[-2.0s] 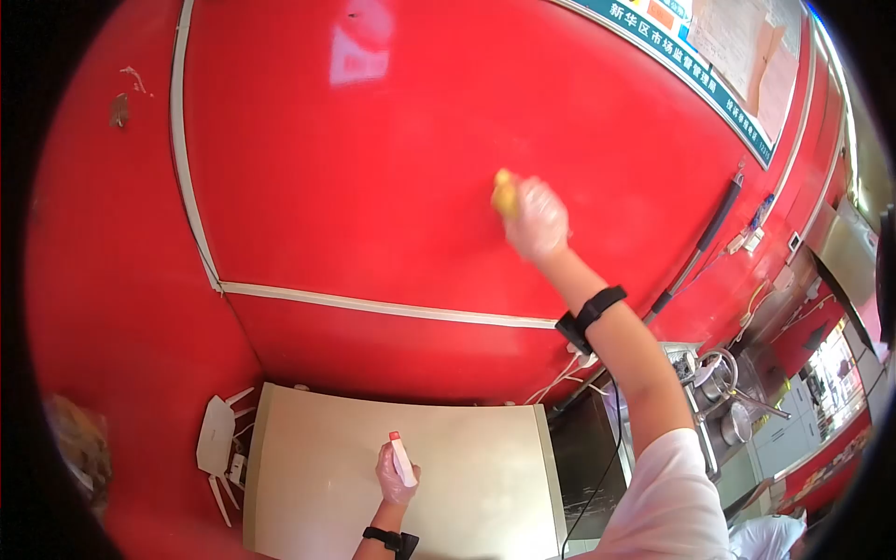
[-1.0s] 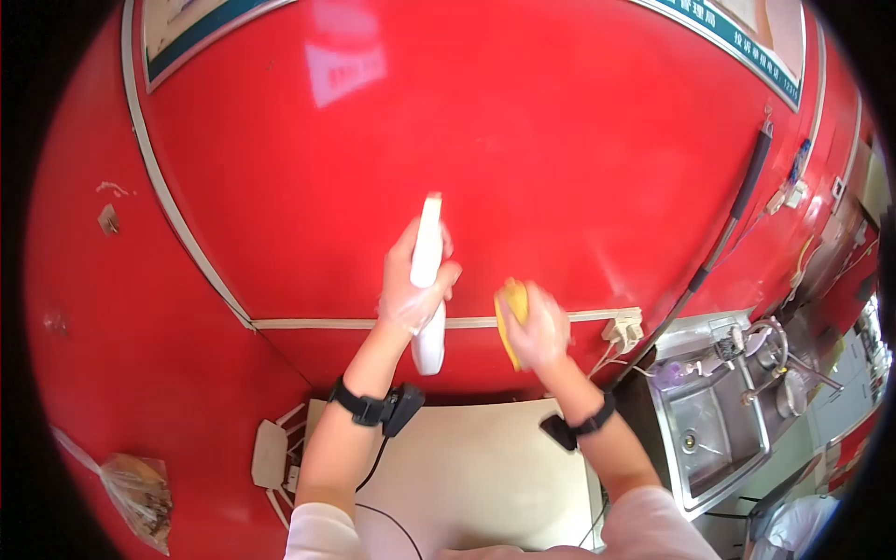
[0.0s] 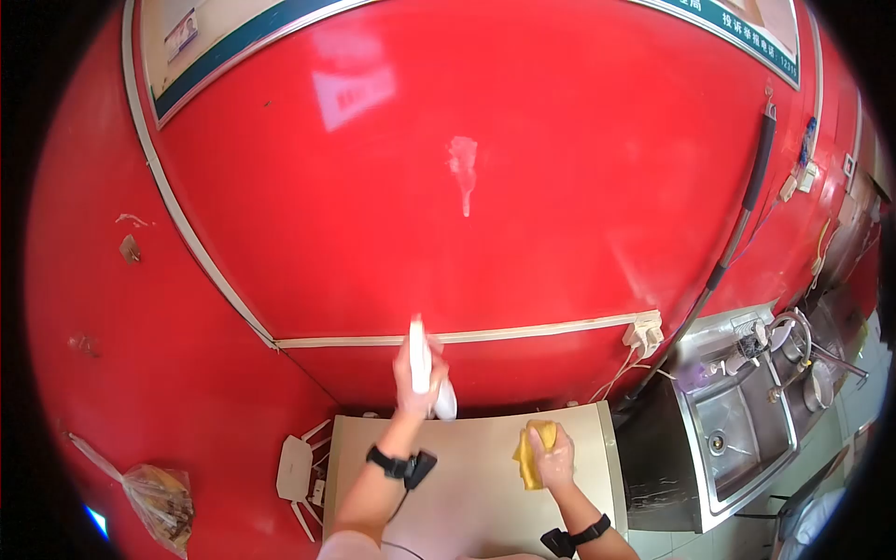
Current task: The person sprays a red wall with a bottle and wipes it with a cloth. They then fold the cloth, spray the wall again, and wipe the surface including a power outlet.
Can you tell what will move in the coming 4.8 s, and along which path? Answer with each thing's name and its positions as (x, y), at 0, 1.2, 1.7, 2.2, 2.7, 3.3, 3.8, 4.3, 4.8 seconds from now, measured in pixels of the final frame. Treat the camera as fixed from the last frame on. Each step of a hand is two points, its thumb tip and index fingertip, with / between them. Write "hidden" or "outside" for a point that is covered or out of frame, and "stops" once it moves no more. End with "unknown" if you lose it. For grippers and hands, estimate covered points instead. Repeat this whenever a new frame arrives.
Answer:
white spray bottle with red nozzle: (428, 372) (406, 485) (408, 484) stops
yellow cleaning cloth: (533, 452) (476, 230) (470, 176) (466, 129) (485, 144) (485, 159) (497, 271) (481, 174) (500, 187)
left hand: (442, 362)/(433, 343) (421, 477)/(408, 469) stops
right hand: (531, 430)/(540, 428) (466, 202)/(488, 197) (459, 150)/(481, 148) (457, 123)/(475, 124) (486, 145)/(484, 127) (485, 170)/(482, 157) (500, 281)/(492, 271) (479, 184)/(479, 172) (496, 194)/(498, 184)

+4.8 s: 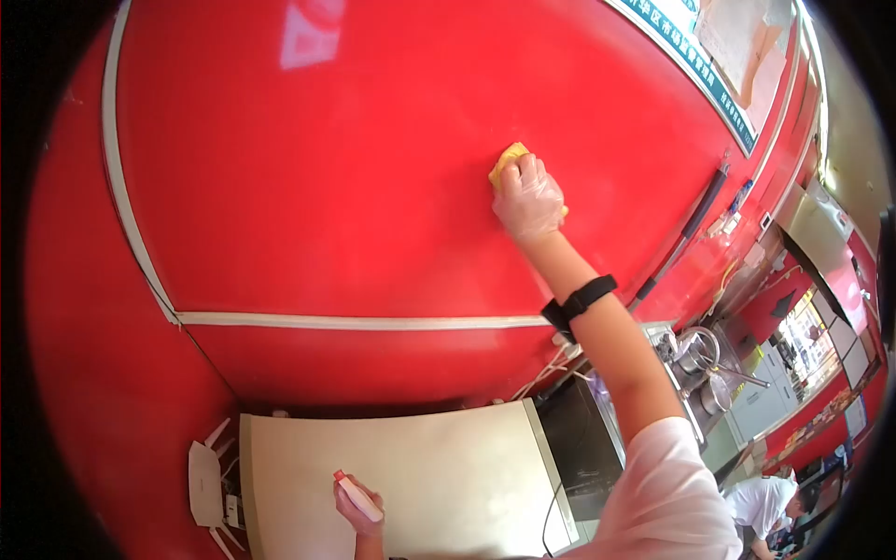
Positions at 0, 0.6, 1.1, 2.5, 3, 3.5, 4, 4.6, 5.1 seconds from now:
white spray bottle with red nozzle: (358, 498) (359, 497) (358, 498) (438, 508) stops
yellow cleaning cloth: (511, 168) (512, 107) (527, 68) (549, 513) (547, 525) (558, 523) (561, 518) (573, 523) (593, 528)
left hand: (368, 487)/(353, 484) (378, 486)/(354, 479) (348, 484)/(343, 476) (467, 535)/(444, 532) (542, 521)/(538, 519) (533, 523)/(522, 517) (555, 525)/(545, 514) (529, 520)/(527, 524) (551, 522)/(533, 514)
right hand: (502, 174)/(514, 163) (501, 121)/(506, 105) (517, 65)/(541, 50) (569, 490)/(551, 489) (561, 508)/(538, 510) (583, 516)/(567, 511) (575, 542)/(568, 524) (608, 507)/(598, 503) (617, 510)/(596, 507)

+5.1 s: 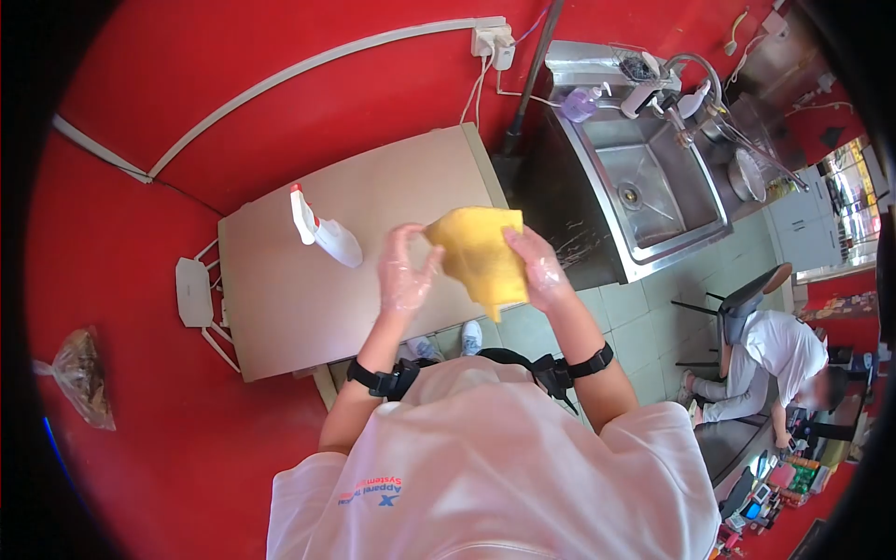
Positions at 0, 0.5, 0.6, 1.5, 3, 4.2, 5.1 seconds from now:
yellow cleaning cloth: (480, 253) (441, 239) (432, 234) (451, 219) (443, 276) (479, 273) (461, 281)
left hand: (428, 240)/(407, 227) (443, 249)/(440, 235) (417, 238)/(435, 230) (379, 227)/(373, 220) (406, 286)/(394, 285) (455, 284)/(442, 274) (448, 276)/(447, 257)
right hand: (510, 227)/(491, 224) (459, 250)/(453, 233) (442, 281)/(444, 239) (533, 211)/(524, 207) (454, 311)/(442, 279) (508, 290)/(516, 271) (476, 284)/(471, 263)

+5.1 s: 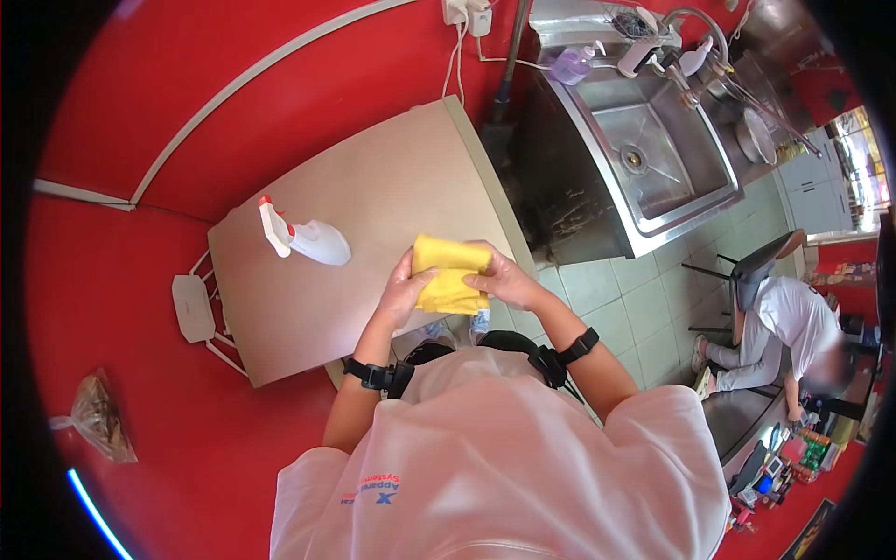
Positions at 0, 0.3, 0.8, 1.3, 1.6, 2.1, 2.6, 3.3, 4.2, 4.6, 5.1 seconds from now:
white spray bottle with red nozzle: (307, 238) (307, 238) (307, 238) (307, 238) (305, 240) (308, 238) (309, 239) outside hidden hidden outside
yellow cleaning cloth: (451, 274) (464, 283) (428, 268) (463, 255) (495, 245) (491, 245) (491, 202) (522, 14) hidden hidden hidden
left hand: (437, 270)/(434, 249) (422, 271)/(437, 255) (425, 264)/(427, 256) (341, 292)/(335, 288) (313, 255)/(277, 232) (325, 235)/(309, 230) (314, 219)/(300, 215) outside unknown
right hand: (466, 278)/(460, 255) (483, 276)/(484, 279) (470, 256)/(453, 243) (465, 245)/(454, 241) (500, 233)/(496, 225) (492, 232)/(494, 229) (491, 192)/(489, 188) (521, 9)/outside unknown

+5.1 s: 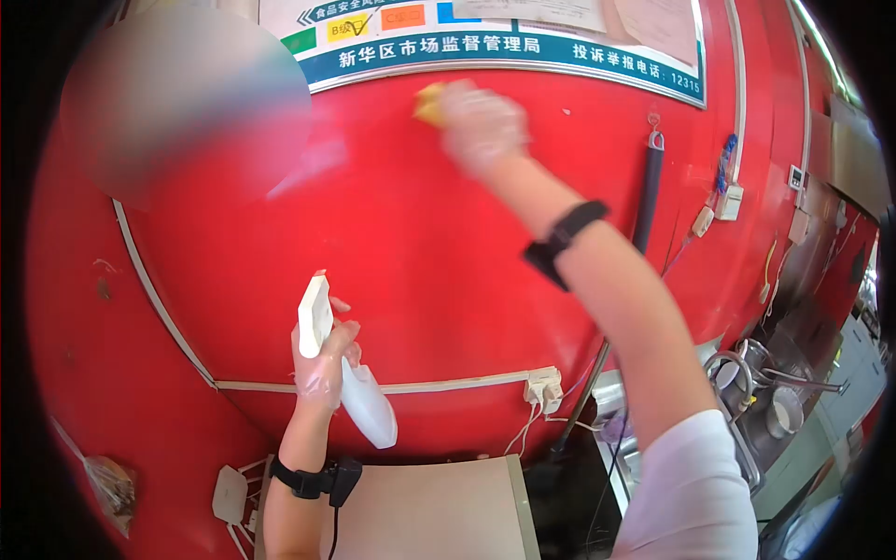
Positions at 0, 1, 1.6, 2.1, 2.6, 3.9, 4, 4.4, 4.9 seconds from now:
white spray bottle with red nozzle: (344, 367) (333, 406) (334, 420) (338, 434) (335, 401) (351, 510) (354, 517) (356, 521) (375, 523)
yellow cleaning cloth: (435, 105) (360, 106) (322, 114) (375, 101) (408, 161) (323, 163) (312, 165) (362, 128) (403, 108)
left hand: (355, 321)/(343, 300) (344, 383)/(334, 370) (348, 405)/(336, 391) (348, 418)/(338, 404) (344, 377)/(334, 365) (356, 503)/(349, 497) (361, 510)/(354, 502) (348, 505)/(356, 499) (360, 514)/(374, 512)
right hand: (455, 112)/(461, 105) (385, 106)/(364, 96) (346, 112)/(325, 103) (394, 104)/(382, 89) (434, 168)/(417, 153) (339, 170)/(331, 150) (330, 170)/(325, 153) (352, 99)/(388, 110) (395, 83)/(414, 85)

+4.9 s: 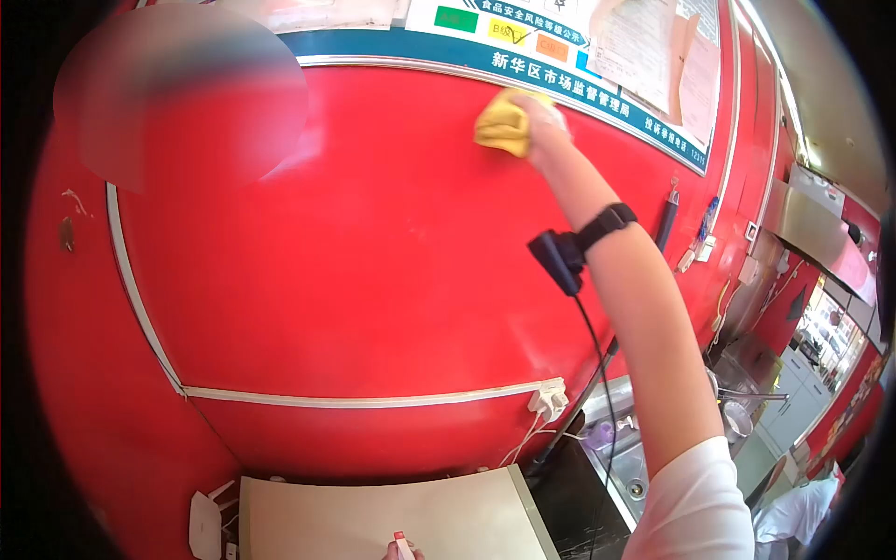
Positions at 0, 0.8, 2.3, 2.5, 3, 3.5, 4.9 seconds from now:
white spray bottle with red nozzle: (403, 547) (387, 552) (495, 536) (499, 537) (502, 536) (497, 538) (614, 233)
yellow cleaning cloth: (507, 122) (397, 120) (668, 157) (648, 164) (593, 148) (607, 147) (600, 483)
left hand: (390, 540)/(405, 536) (395, 546)/(382, 534) (505, 529)/(499, 525) (509, 531)/(502, 526) (493, 526)/(502, 522) (503, 529)/(497, 520) (637, 191)/(631, 186)
right hand: (513, 98)/(518, 105) (404, 88)/(424, 107) (666, 158)/(675, 157) (650, 171)/(657, 166) (601, 128)/(600, 131) (616, 140)/(619, 138) (596, 469)/(595, 467)

